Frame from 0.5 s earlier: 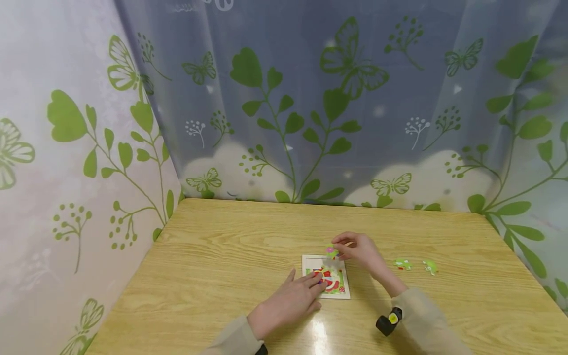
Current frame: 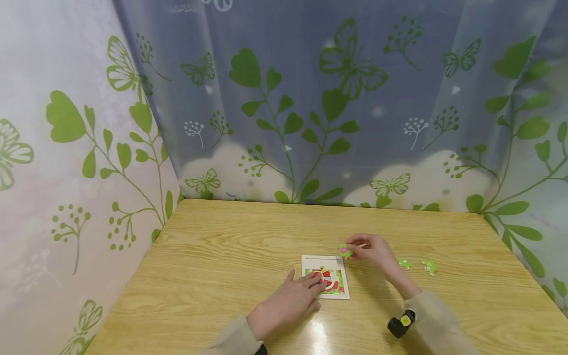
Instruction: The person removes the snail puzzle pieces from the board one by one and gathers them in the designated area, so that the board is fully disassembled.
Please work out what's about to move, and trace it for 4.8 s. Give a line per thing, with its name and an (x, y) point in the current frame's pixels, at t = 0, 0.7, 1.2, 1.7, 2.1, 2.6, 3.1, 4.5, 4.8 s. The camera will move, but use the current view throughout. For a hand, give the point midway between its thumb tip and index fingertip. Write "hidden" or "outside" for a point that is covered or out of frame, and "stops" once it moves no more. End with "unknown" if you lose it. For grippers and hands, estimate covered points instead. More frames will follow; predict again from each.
green puzzle piece with pink flower: (346, 253) (369, 255) (375, 260) stops
right hand: (343, 241) (366, 244) (369, 253) (368, 253) (367, 244) (353, 243) (339, 253) (334, 262) (334, 263)

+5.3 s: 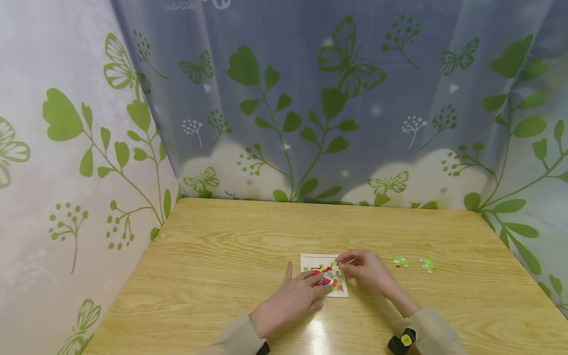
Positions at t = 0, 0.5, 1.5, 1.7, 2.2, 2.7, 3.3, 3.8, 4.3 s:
pale green puzzle piece with red tab: (335, 269) (343, 263) (382, 263) (393, 264) (416, 269) (432, 281) (433, 285) stops
right hand: (336, 260) (343, 253) (381, 252) (392, 252) (414, 259) (428, 269) (429, 274) (428, 262) (404, 247)

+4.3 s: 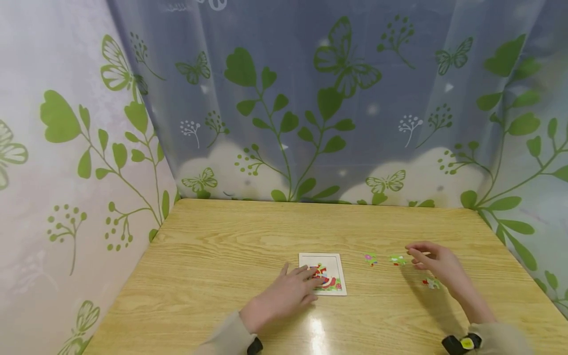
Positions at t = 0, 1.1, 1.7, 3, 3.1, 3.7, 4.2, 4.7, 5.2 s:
red, yellow and purple striped puzzle piece: (321, 272) (321, 272) (321, 272) (320, 271) (320, 270) (330, 263) (343, 261) (358, 261) (374, 260)
right hand: (401, 245) (337, 247) (321, 253) (317, 260) (318, 259) (328, 251) (340, 248) (354, 248) (370, 247)

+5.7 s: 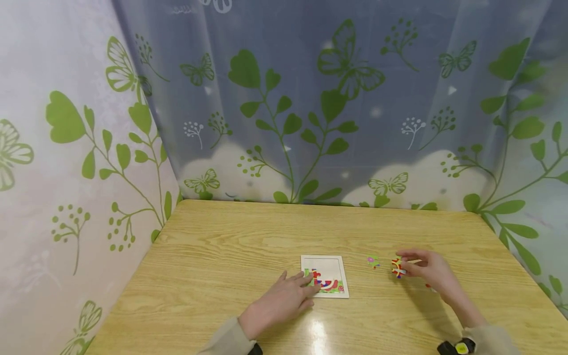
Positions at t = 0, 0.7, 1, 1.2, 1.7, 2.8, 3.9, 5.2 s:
red, yellow and purple striped puzzle piece: (399, 267) (406, 280) stops
right hand: (391, 253) (399, 270) (398, 269) (398, 269) (396, 255) (350, 243) (315, 260) (312, 266)

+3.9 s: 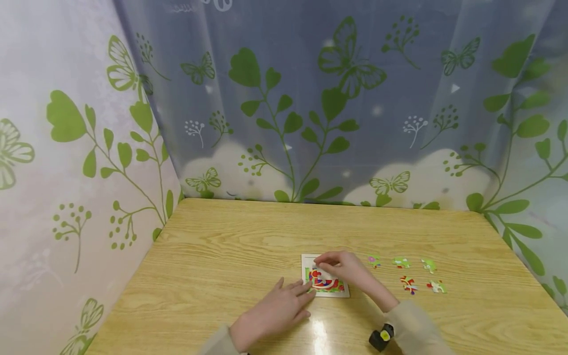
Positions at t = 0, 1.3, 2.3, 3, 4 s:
green-edged puzzle piece with red patch: (313, 274) (313, 274) (340, 258) (368, 259) (380, 277)
right hand: (316, 259) (312, 265) (338, 250) (363, 251) (374, 269)

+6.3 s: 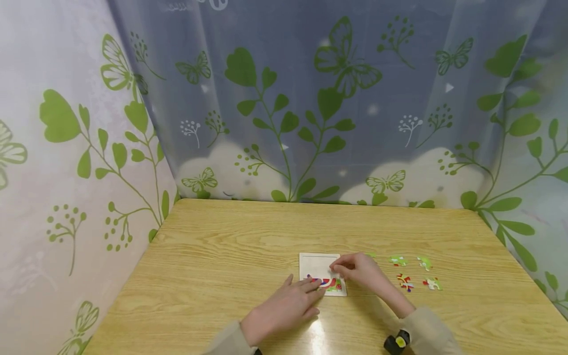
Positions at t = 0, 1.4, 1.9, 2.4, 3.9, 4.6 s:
red, cream and green corner puzzle piece: (335, 284) (336, 280) (354, 267) (379, 264) (441, 299) (440, 299)
right hand: (330, 263) (333, 269) (349, 256) (374, 252) (430, 286) (413, 262)

